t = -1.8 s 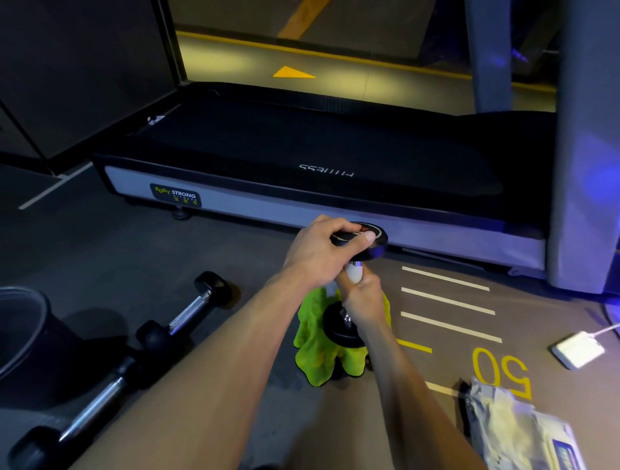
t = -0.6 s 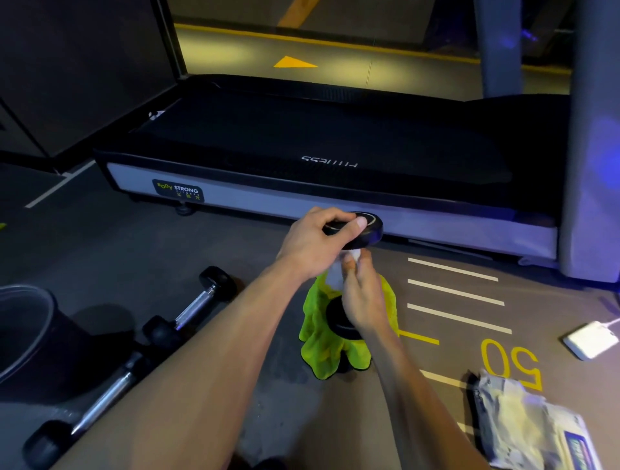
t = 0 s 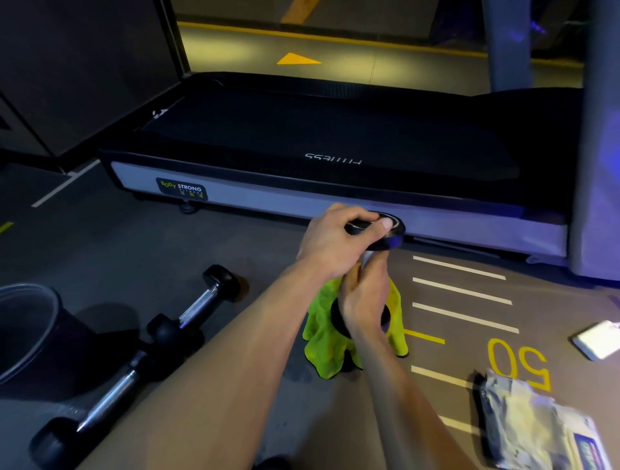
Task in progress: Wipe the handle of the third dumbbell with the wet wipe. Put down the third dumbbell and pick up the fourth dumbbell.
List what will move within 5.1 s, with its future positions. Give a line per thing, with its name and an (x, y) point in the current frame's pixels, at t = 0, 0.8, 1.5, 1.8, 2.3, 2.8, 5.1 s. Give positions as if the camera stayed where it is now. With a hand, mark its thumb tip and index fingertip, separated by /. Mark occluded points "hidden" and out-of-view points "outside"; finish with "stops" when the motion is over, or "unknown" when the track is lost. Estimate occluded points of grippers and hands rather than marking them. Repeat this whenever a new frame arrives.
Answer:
small black dumbbell with shiny chrome handle: (367, 271) (351, 277) (302, 310) (228, 316) (210, 335) (243, 350) (255, 350)
white wet wipe: (365, 260) (351, 302) (301, 338) (291, 330) (288, 397) (292, 383) (264, 362)
larger black dumbbell with steel handle: (108, 400) (108, 400) (108, 400) (108, 400) (108, 400) (108, 400) (132, 381)
left hand: (386, 220)/(380, 219) (345, 214)/(331, 216) (318, 297)/(306, 308) (245, 293)/(239, 313) (226, 318)/(215, 335) (254, 343)/(242, 350) (153, 354)/(148, 362)
right hand: (355, 251)/(364, 244) (343, 301)/(341, 291) (294, 331)/(284, 342) (294, 313)/(284, 328) (288, 382)/(283, 392) (294, 377)/(288, 377) (271, 353)/(258, 347)

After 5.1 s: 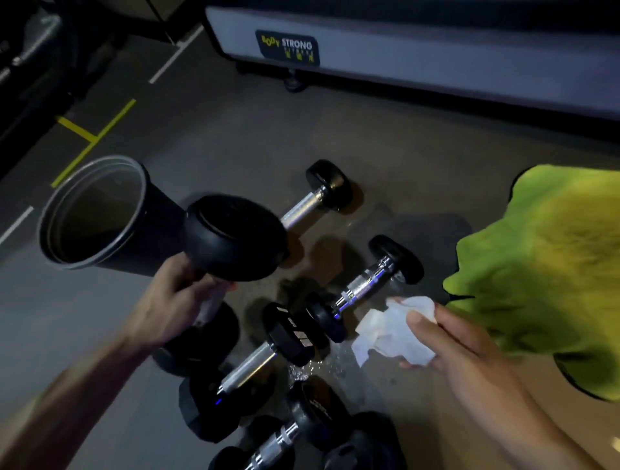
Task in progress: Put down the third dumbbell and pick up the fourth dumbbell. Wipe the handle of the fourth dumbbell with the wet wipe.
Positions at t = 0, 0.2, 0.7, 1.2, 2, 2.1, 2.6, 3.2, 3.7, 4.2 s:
white wet wipe: (395, 332) (473, 328) outside outside outside outside outside outside outside outside
larger black dumbbell with steel handle: (213, 296) (322, 258) outside outside hidden hidden hidden hidden hidden hidden
left hand: (232, 273)/(229, 279) (333, 218)/(345, 248) outside outside unknown
right hand: (407, 318)/(389, 307) (499, 315)/(480, 297) outside outside outside outside outside outside outside outside

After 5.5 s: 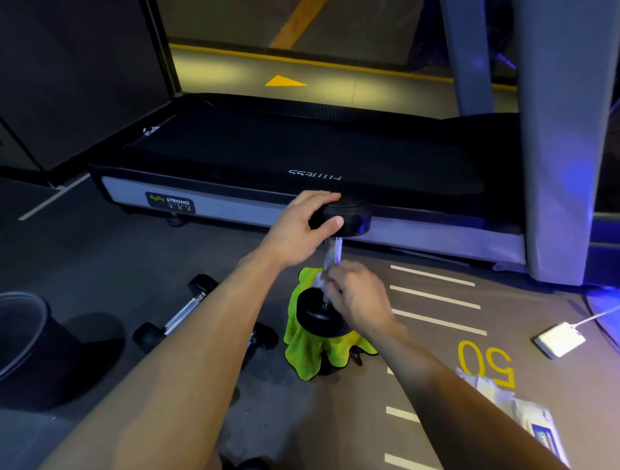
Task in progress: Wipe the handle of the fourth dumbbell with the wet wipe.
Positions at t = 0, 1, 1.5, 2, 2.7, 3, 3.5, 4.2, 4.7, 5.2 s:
white wet wipe: (325, 276) (330, 250) (323, 249) (330, 254) (329, 250) (328, 250) (330, 281) (333, 297) (335, 290) (337, 272)
left hand: (338, 220)/(338, 196) (336, 217)/(336, 192) (335, 219)/(334, 195) (332, 221)/(332, 197) (332, 221)/(331, 197) (332, 223)/(331, 199) (332, 222)/(332, 197) (331, 228)/(333, 204) (329, 226)/(334, 204) (348, 237)/(331, 212)
right hand: (328, 282)/(321, 280) (331, 283)/(325, 248) (328, 281)/(329, 250) (331, 259)/(330, 252) (336, 246)/(331, 243) (335, 245)/(331, 244) (330, 274)/(331, 274) (339, 292)/(336, 290) (334, 296)/(318, 286) (336, 279)/(320, 271)

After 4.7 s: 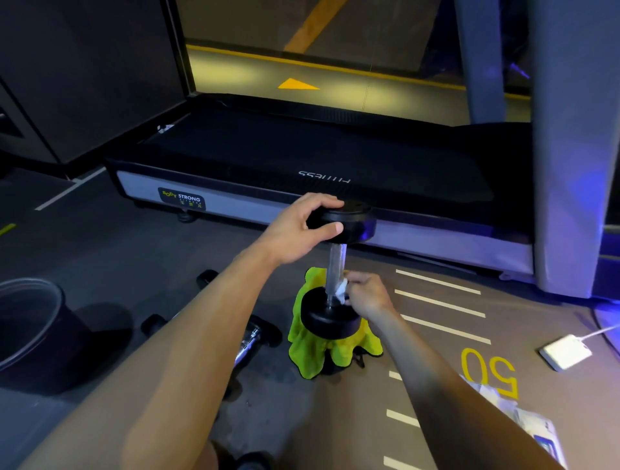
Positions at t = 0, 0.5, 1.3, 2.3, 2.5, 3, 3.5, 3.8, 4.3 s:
white wet wipe: (342, 290) (345, 272) (325, 280) (329, 290) (335, 259) (335, 261) (337, 249) (337, 253) (344, 266)
larger black dumbbell with steel handle: (336, 267) (334, 270) (317, 266) (331, 263) (332, 264) (333, 262) (331, 262) (337, 261) (347, 261)
left hand: (340, 226)/(345, 204) (358, 237)/(342, 213) (334, 235)/(307, 209) (359, 235)/(338, 194) (353, 228)/(335, 193) (346, 207)/(333, 190) (340, 204)/(337, 190) (352, 208)/(348, 193) (370, 211)/(366, 194)
right hand: (341, 295)/(326, 285) (344, 279)/(328, 270) (303, 282)/(307, 274) (329, 291)/(324, 288) (337, 275)/(330, 258) (331, 252)/(335, 255) (334, 242)/(346, 238) (328, 251)/(340, 259) (327, 266)/(348, 274)

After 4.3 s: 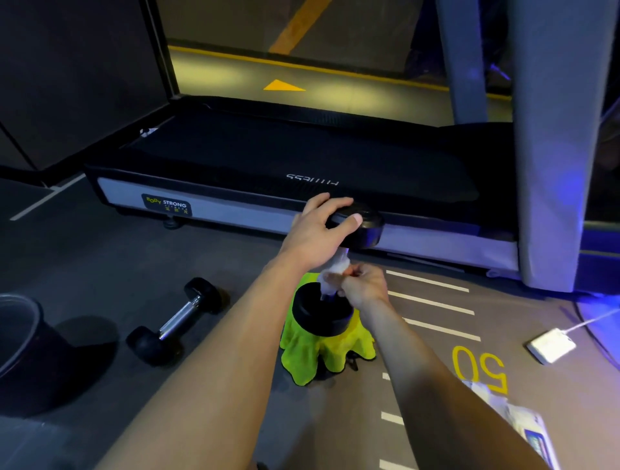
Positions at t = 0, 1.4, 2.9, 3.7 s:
larger black dumbbell with steel handle: (337, 267) (333, 271) (319, 261) (320, 264)
left hand: (358, 217)/(354, 199) (333, 214)/(340, 199) (318, 202)/(326, 195) (323, 204)/(332, 195)
right hand: (317, 272)/(338, 280) (331, 265)/(329, 273) (327, 262)/(319, 278) (331, 265)/(316, 271)

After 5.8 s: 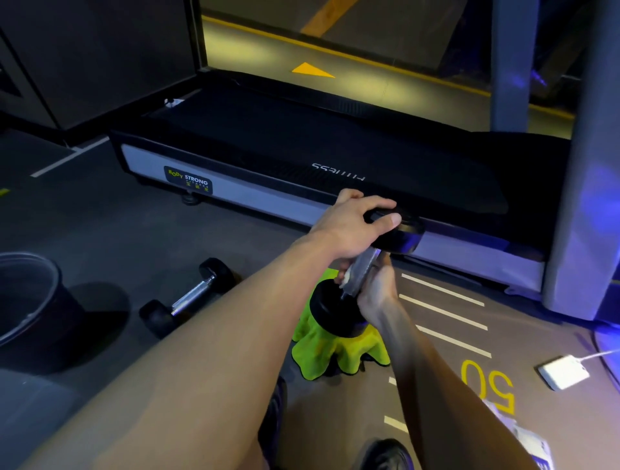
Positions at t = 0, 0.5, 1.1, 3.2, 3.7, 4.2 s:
white wet wipe: (344, 279) (352, 288) (354, 281) hidden hidden (359, 287)
left hand: (396, 215)/(394, 203) (408, 218)/(399, 206) (409, 221)/(402, 209) (413, 221)/(405, 209) (415, 222)/(406, 208) (418, 223)/(406, 209)
right hand: (381, 244)/(350, 258) (352, 294)/(355, 280) (341, 278)/(356, 287) unknown

